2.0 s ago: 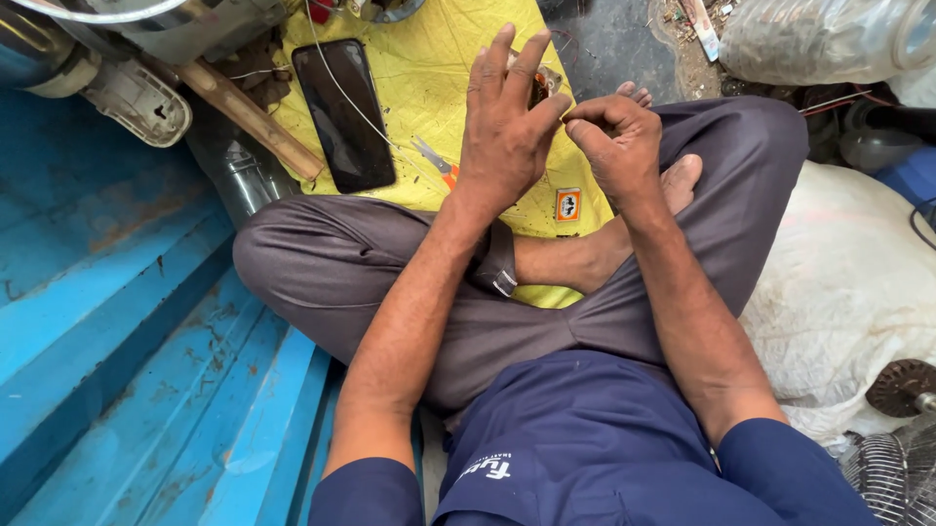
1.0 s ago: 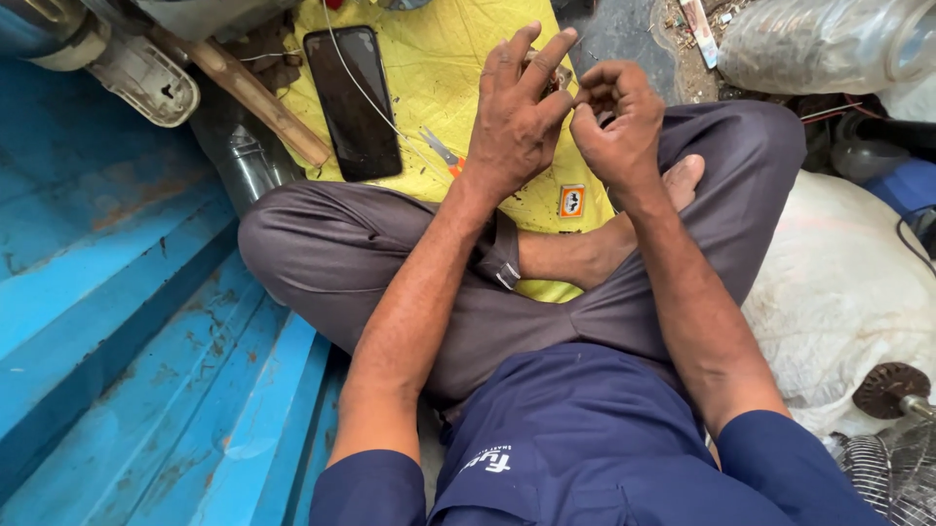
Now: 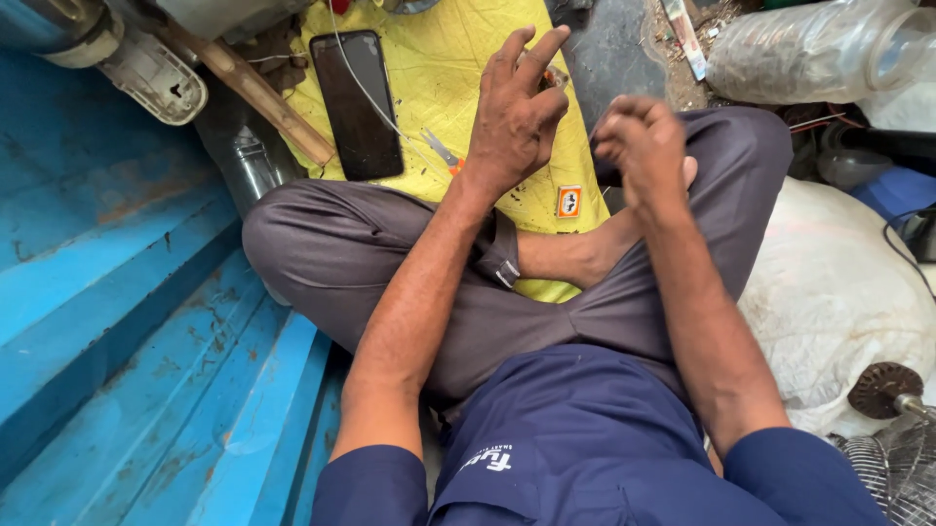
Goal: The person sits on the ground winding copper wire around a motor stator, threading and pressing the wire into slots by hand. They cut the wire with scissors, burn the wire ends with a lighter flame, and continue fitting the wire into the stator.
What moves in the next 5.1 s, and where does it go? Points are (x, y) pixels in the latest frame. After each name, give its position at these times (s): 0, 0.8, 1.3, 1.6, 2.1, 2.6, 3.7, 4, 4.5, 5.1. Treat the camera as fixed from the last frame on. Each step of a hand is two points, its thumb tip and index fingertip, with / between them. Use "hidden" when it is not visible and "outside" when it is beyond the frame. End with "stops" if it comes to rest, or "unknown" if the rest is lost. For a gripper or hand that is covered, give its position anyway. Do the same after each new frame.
right hand: (615, 119)/(617, 104) (590, 117)/(582, 119) (591, 98)/(591, 96) (588, 92)/(587, 96) (572, 128)/(572, 95) (588, 108)/(585, 106) (568, 131)/(572, 100) (574, 112)/(577, 114) (569, 135)/(580, 98) (586, 117)/(606, 90)

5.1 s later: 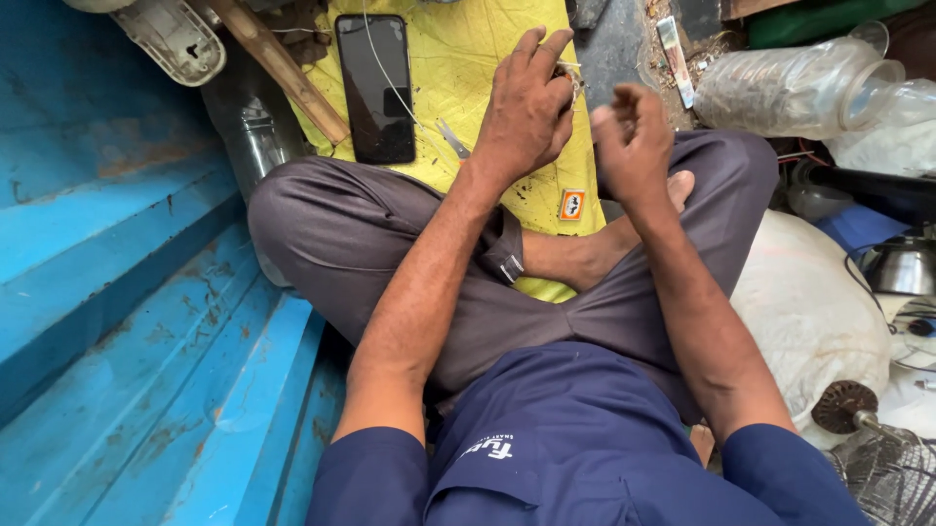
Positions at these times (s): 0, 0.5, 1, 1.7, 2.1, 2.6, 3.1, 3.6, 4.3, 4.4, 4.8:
right hand: (598, 112)/(619, 88) (591, 105)/(595, 108) (608, 99)/(598, 118) (608, 92)/(593, 106) (590, 107)/(595, 109) (592, 106)/(593, 100) (610, 102)/(601, 84) (596, 104)/(594, 125) (587, 105)/(592, 105) (589, 109)/(589, 115) (621, 89)/(607, 120)

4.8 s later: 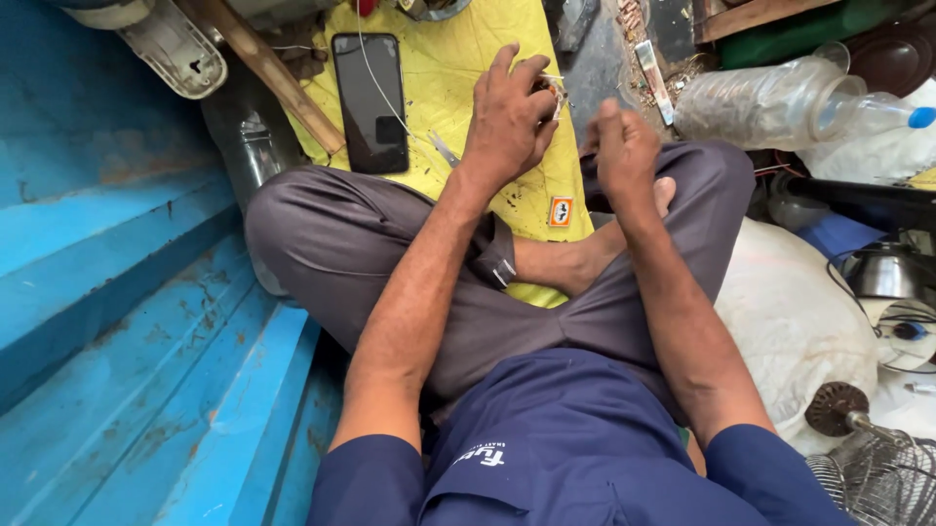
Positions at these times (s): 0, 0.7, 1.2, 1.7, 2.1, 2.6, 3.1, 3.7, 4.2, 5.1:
orange-handled scissors: (449, 156) (449, 156) (495, 177) (607, 219) (652, 190) (594, 179) (591, 148) (575, 146) (565, 201) (524, 206)
left hand: (551, 120)/(547, 105) (485, 95)/(479, 82) (469, 145)/(471, 144) (591, 166)/(599, 141) (600, 112)/(602, 112) (551, 79)/(551, 75) (553, 79)/(555, 79) (564, 84)/(563, 82) (521, 96)/(519, 95) (431, 46)/(428, 63)
right hand: (603, 106)/(592, 135) (595, 103)/(580, 127) (579, 209)/(588, 186) (575, 228)/(573, 219) (663, 210)/(637, 169) (589, 205)/(564, 163) (599, 170)/(559, 136) (572, 171)/(552, 126) (566, 223)/(561, 177) (582, 117)/(604, 81)

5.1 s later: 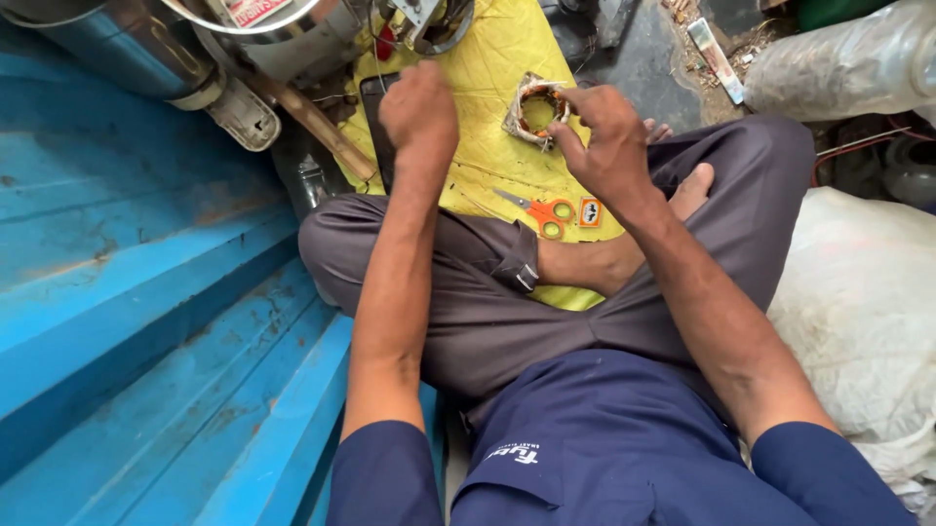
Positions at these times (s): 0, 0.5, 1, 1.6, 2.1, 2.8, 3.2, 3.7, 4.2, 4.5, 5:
left hand: (430, 83)/(431, 97) (545, 133)/(543, 117) (551, 123)/(544, 118) (547, 123)/(540, 118) (546, 125)/(538, 116) (540, 121)/(537, 112) (536, 113)/(535, 104) (542, 112)/(534, 108) (538, 116)/(533, 106) (541, 112)/(535, 108) (547, 113)/(544, 99)
right hand: (556, 124)/(569, 89) (569, 125)/(568, 125) (569, 111)/(568, 122) (576, 112)/(564, 111) (565, 118)/(555, 118) (557, 131)/(548, 100) (552, 119)/(551, 103) (554, 117)/(554, 103) (546, 117)/(546, 105) (550, 113)/(553, 106) (555, 115)/(559, 106)

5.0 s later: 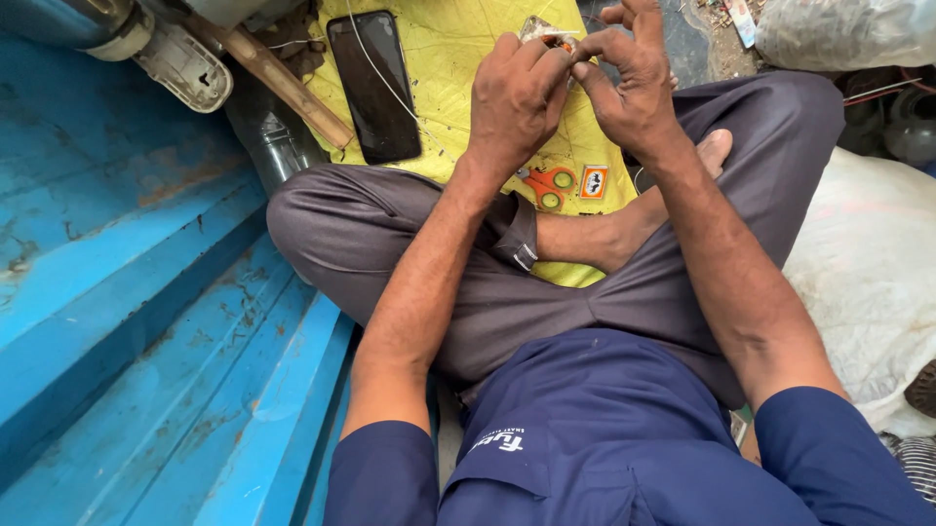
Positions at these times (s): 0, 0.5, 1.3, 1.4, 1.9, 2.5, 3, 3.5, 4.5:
left hand: (571, 71)/(569, 55) (572, 71)/(566, 61) (576, 71)/(573, 60) (579, 70)/(575, 60) (576, 66)/(572, 58) (569, 72)/(563, 65) (571, 70)/(566, 62) (552, 100)/(546, 78) (541, 105)/(545, 95)
right hand: (577, 70)/(582, 61) (580, 70)/(582, 66) (588, 62)/(592, 57) (588, 63)/(590, 54) (579, 75)/(581, 53) (578, 76)/(588, 60) (579, 76)/(587, 57) (583, 84)/(594, 80) (576, 81)/(572, 87)

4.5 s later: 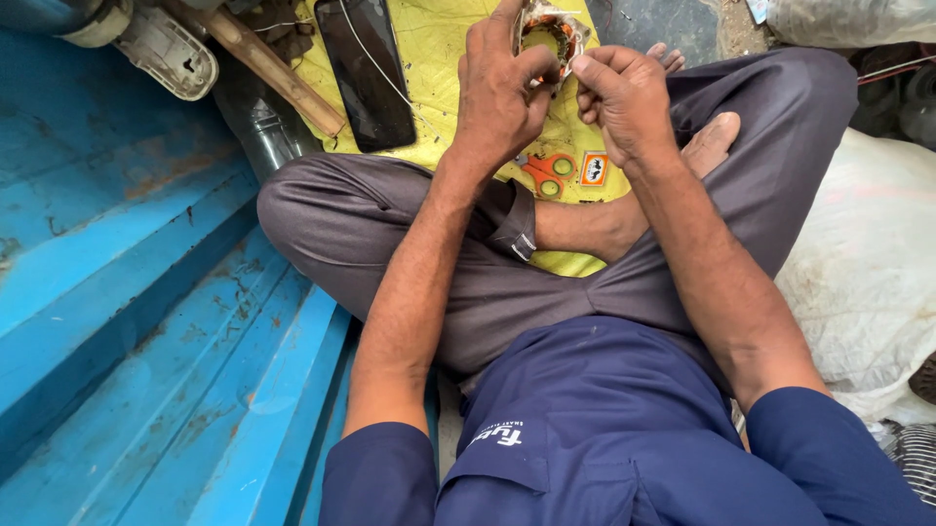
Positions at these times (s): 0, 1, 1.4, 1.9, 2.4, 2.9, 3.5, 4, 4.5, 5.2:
motor stator with copper windings: (550, 41) (543, 42) (544, 41) (540, 57) (518, 89) (524, 77) (537, 76) stops
left hand: (545, 88)/(550, 77) (559, 98)/(540, 76) (545, 81)/(532, 70) (526, 62)/(487, 19) (511, 62)/(507, 18) (527, 99)/(530, 83) (546, 100)/(539, 95) (540, 103)/(540, 103) stops
right hand: (581, 62)/(577, 68) (573, 39)/(579, 44) (573, 37)/(584, 43) (592, 42)/(574, 30) (543, 120)/(540, 105) (567, 109)/(565, 111) (572, 109)/(584, 78) (598, 100)/(604, 78) (575, 101)/(578, 76) (580, 107)/(574, 107)

